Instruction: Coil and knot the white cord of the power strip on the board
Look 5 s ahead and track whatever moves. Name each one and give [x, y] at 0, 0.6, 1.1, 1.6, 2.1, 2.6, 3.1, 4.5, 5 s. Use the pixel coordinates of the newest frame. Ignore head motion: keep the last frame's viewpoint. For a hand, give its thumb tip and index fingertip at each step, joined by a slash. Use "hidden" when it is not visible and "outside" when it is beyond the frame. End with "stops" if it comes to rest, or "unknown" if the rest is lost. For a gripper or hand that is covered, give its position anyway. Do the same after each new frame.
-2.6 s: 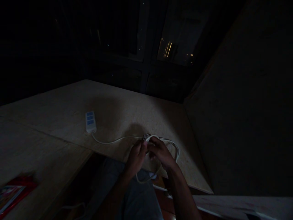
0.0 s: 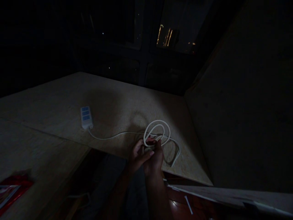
white power strip with cord: [156, 133] [148, 134] [145, 130] [130, 115] [129, 109] [79, 98] [100, 108] [151, 134] [158, 131]
left hand: [153, 152]/[151, 140] [137, 136]/[140, 133] [127, 115]/[138, 119] [109, 93]/[121, 95] [108, 84]/[116, 85] [47, 93]/[58, 88] [87, 92]/[93, 89] [155, 120]/[154, 126] [145, 132]/[149, 134]
right hand: [159, 139]/[151, 141] [147, 143]/[144, 139] [167, 161]/[168, 149] [176, 142]/[173, 133] [168, 130]/[161, 128] [187, 138]/[179, 135] [176, 133]/[170, 129] [156, 129]/[156, 127] [174, 123]/[173, 125]

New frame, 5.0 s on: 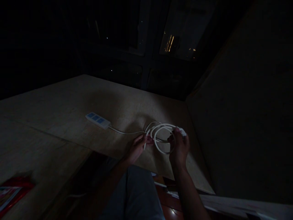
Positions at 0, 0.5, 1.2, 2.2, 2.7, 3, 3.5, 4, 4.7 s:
white power strip with cord: [160, 136] [159, 138] [155, 144] [156, 143] [155, 149] [152, 150] [150, 143] [152, 136] [157, 132]
left hand: [148, 137]/[151, 138] [152, 135]/[155, 136] [154, 133]/[153, 137] [149, 135]/[145, 128] [152, 139]/[155, 147] [147, 140]/[145, 146] [143, 139]/[145, 135] [150, 137]/[147, 132] [140, 130]/[141, 130]
right hand: [176, 129]/[175, 131] [169, 138]/[168, 140] [162, 149]/[159, 144] [167, 152]/[167, 152] [166, 154]/[164, 151] [163, 158]/[161, 155] [163, 154]/[160, 151] [160, 145]/[160, 143] [167, 145]/[166, 142]

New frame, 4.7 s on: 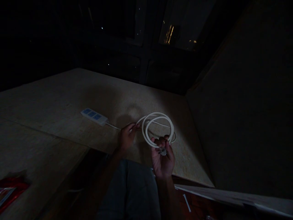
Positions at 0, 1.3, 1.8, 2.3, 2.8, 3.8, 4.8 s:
white power strip with cord: [157, 128] [157, 121] [148, 131] [148, 146] [155, 148] [191, 118] [186, 141]
left hand: [139, 126]/[140, 126] [157, 123]/[153, 115] [140, 103]/[154, 118] [166, 113]/[163, 114] [173, 114]/[161, 110] [136, 124]/[137, 131] unknown
right hand: [167, 142]/[166, 139] [156, 128]/[148, 125] [167, 138]/[172, 129] [153, 142]/[155, 120] [156, 134]/[155, 140] [212, 118]/[213, 124] [204, 144]/[205, 147]

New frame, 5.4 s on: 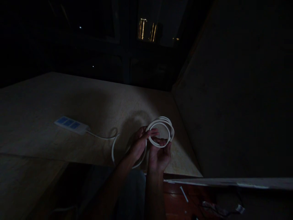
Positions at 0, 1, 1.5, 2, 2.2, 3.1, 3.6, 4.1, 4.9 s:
white power strip with cord: [159, 132] [141, 138] [142, 139] [150, 145] [154, 145] [150, 133] [148, 149] [142, 152] [139, 174]
left hand: [152, 131]/[151, 130] [145, 122]/[139, 128] [148, 120]/[145, 127] [148, 121]/[148, 125] [146, 121]/[147, 124] [148, 158]/[149, 151] [131, 151]/[134, 146] [134, 150]/[132, 157] [137, 158]/[130, 165]
right hand: [171, 140]/[166, 144] [149, 143]/[153, 141] [146, 134]/[146, 121] [147, 140]/[144, 137] [145, 139]/[145, 139] [151, 116]/[159, 123] [164, 146]/[161, 157] [156, 157]/[152, 164] [137, 143]/[139, 146]

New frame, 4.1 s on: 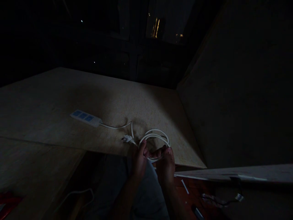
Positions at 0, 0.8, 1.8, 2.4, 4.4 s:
white power strip with cord: [153, 143] [150, 162] [148, 158] [151, 153] [145, 156]
left hand: [147, 140]/[143, 147] [150, 147]/[142, 154] [144, 141]/[143, 148] [140, 148]/[141, 145] [139, 133]/[140, 142]
right hand: [167, 147]/[162, 154] [147, 135]/[148, 139] [144, 148]/[146, 146] [152, 146]/[155, 142] [140, 145]/[138, 138]

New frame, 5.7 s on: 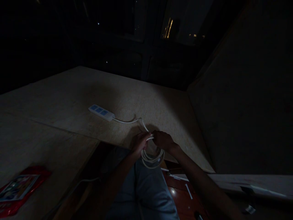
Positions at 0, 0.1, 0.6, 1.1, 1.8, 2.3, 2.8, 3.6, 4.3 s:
white power strip with cord: [152, 151] [153, 148] [162, 147] [175, 140] [172, 134] [167, 131] [165, 131] [158, 134] [153, 142]
left hand: [152, 132]/[151, 137] [153, 130]/[153, 136] [146, 125]/[148, 116] [153, 127]/[148, 128] [153, 122]/[154, 124] [152, 122]/[151, 122] [163, 138]/[158, 131] [153, 125]/[150, 127] [153, 130]/[150, 130]
right hand: [154, 137]/[153, 136] [157, 136]/[156, 134] [165, 139]/[164, 138] [183, 132]/[178, 131] [180, 132]/[177, 133] [168, 137]/[168, 137] [159, 132]/[155, 133] [171, 129]/[162, 131] [162, 127]/[162, 133]

